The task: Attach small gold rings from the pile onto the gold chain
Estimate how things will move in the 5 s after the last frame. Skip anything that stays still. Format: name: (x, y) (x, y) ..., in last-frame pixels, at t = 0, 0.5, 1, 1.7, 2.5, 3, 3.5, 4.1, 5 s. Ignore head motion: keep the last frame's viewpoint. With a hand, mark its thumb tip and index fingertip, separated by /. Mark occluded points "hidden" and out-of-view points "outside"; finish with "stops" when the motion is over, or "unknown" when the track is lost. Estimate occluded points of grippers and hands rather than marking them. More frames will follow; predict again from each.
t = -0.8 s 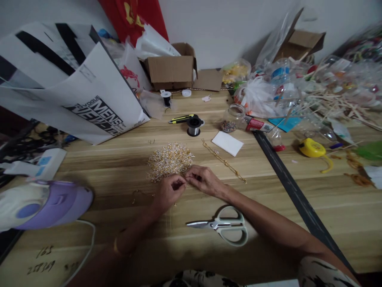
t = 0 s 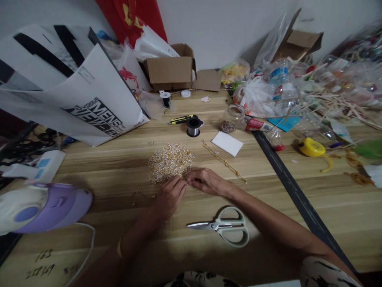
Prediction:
left hand: (186, 186)/(187, 189) (186, 186)/(189, 187) (185, 183)/(187, 187) (185, 182)/(186, 186) (182, 183)/(184, 185) (185, 184)/(186, 184) (183, 179)/(184, 184) (182, 177)/(180, 183) (180, 175)/(180, 181)
right hand: (190, 182)/(190, 187) (191, 182)/(191, 186) (190, 182)/(190, 184) (188, 182)/(186, 185) (189, 180)/(188, 183) (187, 180)/(188, 184) (187, 178)/(187, 180) (188, 175)/(191, 177) (186, 176)/(188, 178)

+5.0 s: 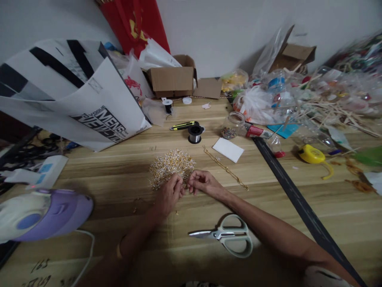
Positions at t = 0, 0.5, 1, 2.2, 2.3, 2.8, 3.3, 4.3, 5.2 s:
left hand: (182, 181)/(182, 187) (185, 183)/(185, 189) (189, 179)/(188, 183) (190, 183)/(190, 187) (190, 184)/(190, 187) (193, 188)/(188, 190) (190, 187)/(187, 190) (188, 183)/(187, 188) (190, 190)/(189, 194)
right hand: (188, 183)/(190, 185) (188, 185)/(189, 185) (190, 182)/(190, 183) (190, 181)/(190, 183) (190, 181)/(190, 183) (190, 179)/(191, 181) (194, 177)/(190, 175) (189, 182)/(191, 185) (188, 187)/(189, 188)

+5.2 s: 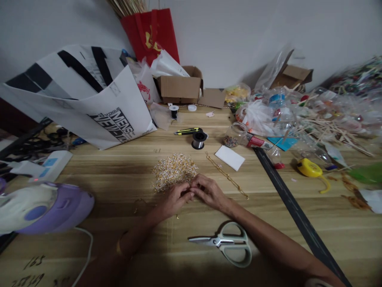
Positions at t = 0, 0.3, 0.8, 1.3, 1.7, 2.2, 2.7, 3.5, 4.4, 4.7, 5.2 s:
left hand: (193, 194)/(191, 198) (194, 194)/(192, 198) (193, 187)/(190, 194) (192, 186)/(190, 193) (193, 186)/(189, 193) (194, 188)/(191, 189) (192, 188)/(190, 188) (189, 188)/(191, 189) (191, 188)/(189, 188) (191, 188)/(188, 188) (189, 184)/(186, 186)
right hand: (192, 190)/(193, 191) (192, 190)/(192, 192) (196, 185)/(191, 180) (195, 188)/(193, 190) (194, 192)/(192, 191) (194, 190)/(193, 192) (194, 192)/(191, 193) (191, 186)/(190, 189) (191, 187)/(192, 190) stops

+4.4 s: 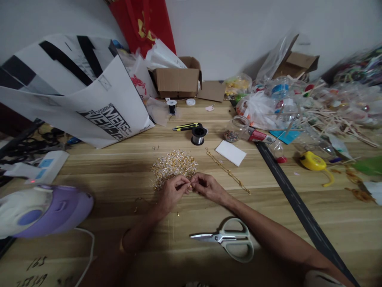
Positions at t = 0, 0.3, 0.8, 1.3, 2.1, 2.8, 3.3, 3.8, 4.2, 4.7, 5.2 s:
right hand: (191, 185)/(193, 187) (192, 184)/(193, 187) (192, 186)/(194, 189) (194, 188)/(195, 190) (194, 187)/(193, 188) (195, 182)/(196, 185) (198, 179)/(195, 183) (194, 183)/(194, 186) (196, 178)/(196, 182) (196, 182)/(196, 185) (195, 185)/(196, 188)

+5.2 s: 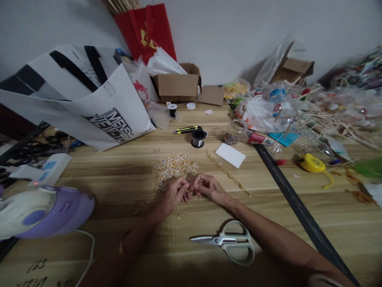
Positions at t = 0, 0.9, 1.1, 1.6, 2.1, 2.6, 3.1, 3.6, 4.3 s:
left hand: (191, 184)/(188, 190) (194, 190)/(190, 195) (194, 189)/(190, 186) (195, 191)/(193, 190) (193, 189)/(190, 192) (191, 187)/(189, 189) stops
right hand: (195, 186)/(195, 190) (195, 191)/(193, 193) (196, 187)/(195, 189) (196, 187)/(193, 189) (195, 188)/(191, 187) (194, 189)/(191, 181) (190, 189)/(190, 189) (191, 189)/(192, 191) (192, 189)/(193, 191)

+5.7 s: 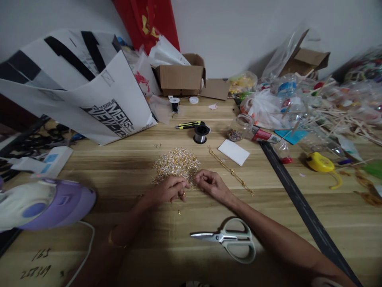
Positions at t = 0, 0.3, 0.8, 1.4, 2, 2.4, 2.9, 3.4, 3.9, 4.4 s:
thin gold chain with small charms: (192, 186) (193, 188) (190, 195) (187, 199) (181, 200) stops
right hand: (196, 181)/(197, 185) (200, 181)/(201, 182) (202, 188)/(203, 189) (199, 193)/(202, 194) stops

